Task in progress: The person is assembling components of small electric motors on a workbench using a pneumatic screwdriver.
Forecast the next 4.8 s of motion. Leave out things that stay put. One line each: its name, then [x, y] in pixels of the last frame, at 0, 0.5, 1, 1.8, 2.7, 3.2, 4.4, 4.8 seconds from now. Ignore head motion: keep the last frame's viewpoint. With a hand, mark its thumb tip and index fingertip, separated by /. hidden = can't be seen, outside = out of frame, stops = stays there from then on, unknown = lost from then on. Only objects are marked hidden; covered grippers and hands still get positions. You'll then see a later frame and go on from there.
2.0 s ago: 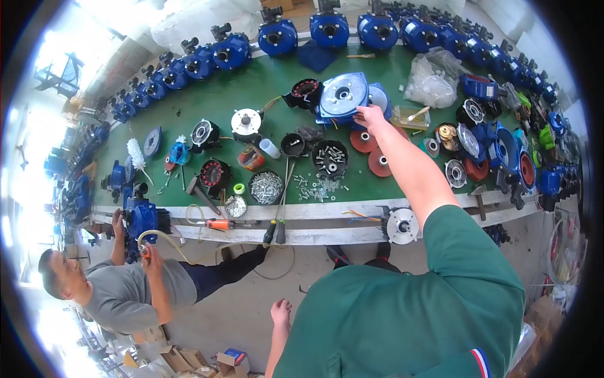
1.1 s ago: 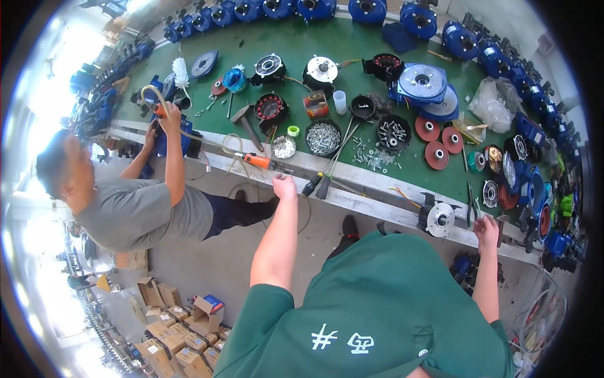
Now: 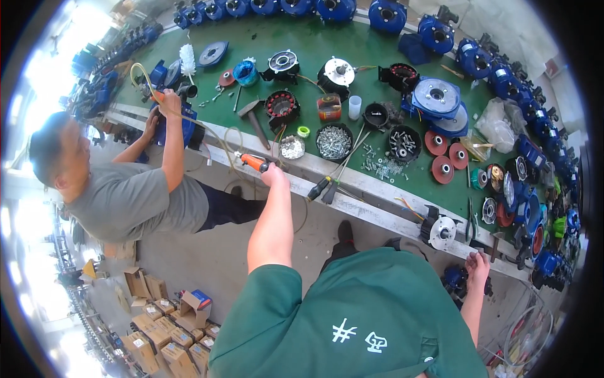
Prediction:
orange pneumatic screwdriver: [258, 163] [335, 199] [472, 236] [446, 239] [442, 240] [467, 239] [463, 218] [465, 217]
left hand: [273, 163]/[272, 167] [345, 219]/[329, 212] [435, 244]/[434, 228] [422, 239]/[420, 236] [423, 236]/[418, 231] [420, 238]/[420, 233] [420, 225]/[417, 223] [420, 218]/[417, 216]
right hand: [478, 253]/[478, 250] [450, 214]/[444, 203] [463, 230]/[458, 213] [435, 246]/[434, 233] [431, 246]/[430, 235] [445, 236]/[445, 223] [443, 215]/[442, 203] [444, 217]/[444, 203]

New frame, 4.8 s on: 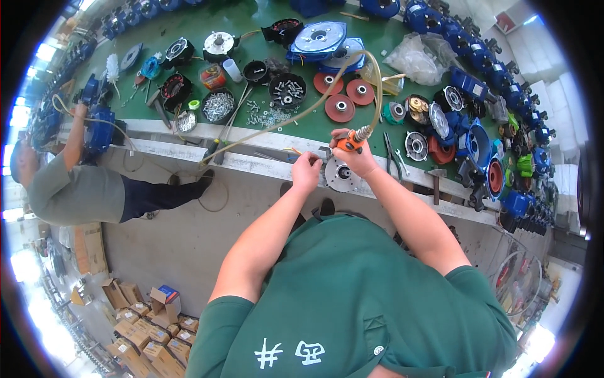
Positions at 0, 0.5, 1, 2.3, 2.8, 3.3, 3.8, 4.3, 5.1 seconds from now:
orange pneumatic screwdriver: [349, 144] [347, 148] [347, 154] [366, 162] [367, 163] [370, 164] [370, 165] [365, 160] [376, 172]
left hand: [320, 161]/[317, 160] [330, 162]/[325, 157] [332, 159]/[332, 154] [333, 162]/[330, 155] [330, 154]/[324, 150] [249, 122]/[246, 123] [245, 120]/[239, 116] [325, 201]/[316, 165] [314, 163]/[320, 146]
right hand: [335, 151]/[332, 136] [333, 153]/[331, 140] [332, 158]/[330, 144] [352, 164]/[354, 150] [352, 164]/[354, 151] [353, 165]/[356, 151] [352, 165]/[354, 152] [351, 163]/[351, 148] [359, 181]/[357, 163]

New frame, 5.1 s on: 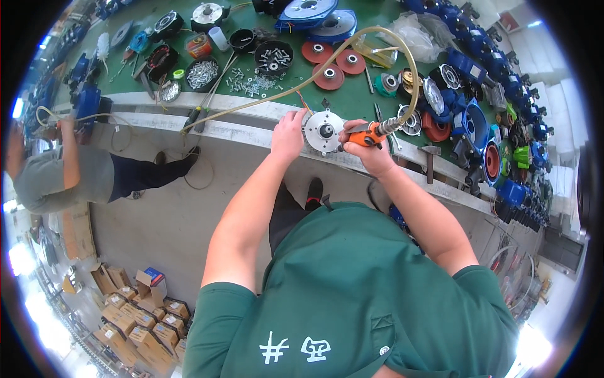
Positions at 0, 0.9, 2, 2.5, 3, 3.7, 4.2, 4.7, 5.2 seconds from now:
orange pneumatic screwdriver: [364, 137] [336, 153] [376, 121] [375, 132] [374, 124] [375, 124] [379, 129] [385, 106] [320, 42]
left hand: [299, 132]/[305, 113] [320, 159]/[324, 150] [324, 158]/[322, 151] [321, 153]/[320, 149] [322, 153]/[321, 149] [331, 119]/[333, 115] [345, 137]/[349, 134] [347, 132]/[346, 128] [243, 105]/[238, 106]
right hand: [345, 146]/[344, 127] [321, 164]/[314, 149] [350, 129]/[351, 113] [350, 137]/[349, 123] [353, 131]/[354, 116] [352, 130]/[352, 115] [354, 134]/[358, 117] [359, 120]/[362, 101] [320, 89]/[322, 64]

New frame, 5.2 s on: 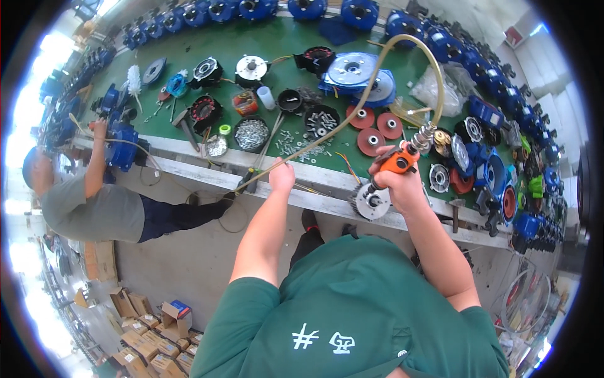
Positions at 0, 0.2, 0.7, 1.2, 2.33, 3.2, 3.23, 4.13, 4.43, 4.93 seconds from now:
orange pneumatic screwdriver: [398, 163] [380, 153] [344, 140] [262, 158] [241, 131] stops
black motor with silver end caps and wires: [371, 200] [371, 200] [371, 200] [371, 200] [371, 202] [359, 201] [359, 201] [346, 205] [356, 200] [363, 199]
left hand: [288, 165]/[283, 165] [280, 156]/[276, 155] [289, 162]/[284, 157] [288, 171]/[278, 161] [254, 138]/[246, 144] [360, 225]/[339, 194] [361, 223]/[340, 194] [327, 183]/[330, 191] [349, 211]/[332, 186] [342, 207]/[343, 188]
right hand: [380, 180]/[380, 153] [367, 170]/[368, 146] [338, 158]/[337, 137] [273, 169]/[268, 143] [388, 204]/[402, 198] [383, 207]/[383, 195] [383, 205]/[383, 195] [367, 210]/[365, 214] [371, 213]/[368, 219] [364, 213]/[380, 183]

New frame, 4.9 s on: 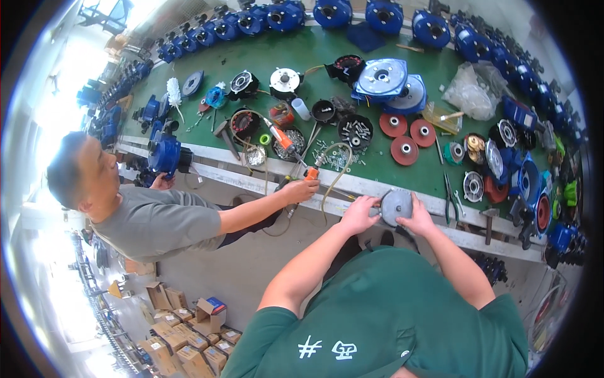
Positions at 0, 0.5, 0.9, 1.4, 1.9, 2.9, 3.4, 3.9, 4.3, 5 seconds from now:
orange pneumatic screwdriver: [282, 139] [285, 140] [283, 140] [320, 156] [387, 201] [391, 197] [398, 196] [386, 202] [387, 200] [392, 203]
black motor with silver end caps and wires: [396, 208] [399, 209] [401, 210] [393, 222] stops
left hand: [375, 216]/[378, 196] [302, 152]/[292, 156] [299, 150]/[290, 157] [341, 176]/[330, 173] [386, 220]/[375, 203] [385, 206]/[381, 202] [385, 208]/[380, 201] [382, 213]/[376, 207] [381, 217]/[377, 200] [379, 216]/[380, 208]
right hand: [398, 222]/[415, 192] [401, 224]/[418, 194] [403, 224]/[419, 194] [389, 199]/[393, 166] [386, 206]/[379, 190] [386, 205]/[384, 191] [390, 206]/[388, 188] [378, 211]/[376, 195] [379, 211]/[377, 195] [382, 213]/[380, 199]

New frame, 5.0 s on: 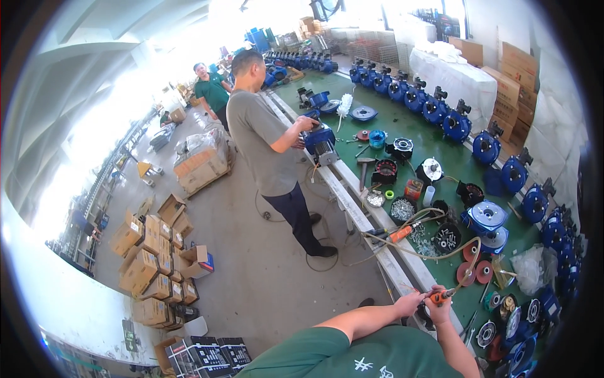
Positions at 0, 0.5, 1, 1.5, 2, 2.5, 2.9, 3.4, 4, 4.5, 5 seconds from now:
orange pneumatic screwdriver: [438, 297] [439, 295] [442, 290] [445, 289] [445, 288] [451, 289] [461, 283] [469, 283] [465, 288] [461, 289] [454, 295]
left hand: [416, 306]/[421, 300] [415, 305]/[423, 296] [417, 301]/[423, 296] [421, 300]/[425, 295] [416, 300]/[419, 298] [361, 291]/[358, 291] [293, 320]/[293, 319] [304, 312]/[303, 311] [291, 315]/[291, 313] [303, 309]/[302, 308] [304, 312]/[304, 311]
right hand: [426, 300]/[433, 289] [427, 297]/[435, 286] [429, 294]/[437, 282] [433, 292]/[441, 281] [433, 291]/[441, 279] [441, 289]/[451, 281] [448, 285]/[457, 275] [458, 282]/[466, 277] [456, 287]/[464, 281] [451, 288]/[461, 279] [444, 292]/[455, 283]

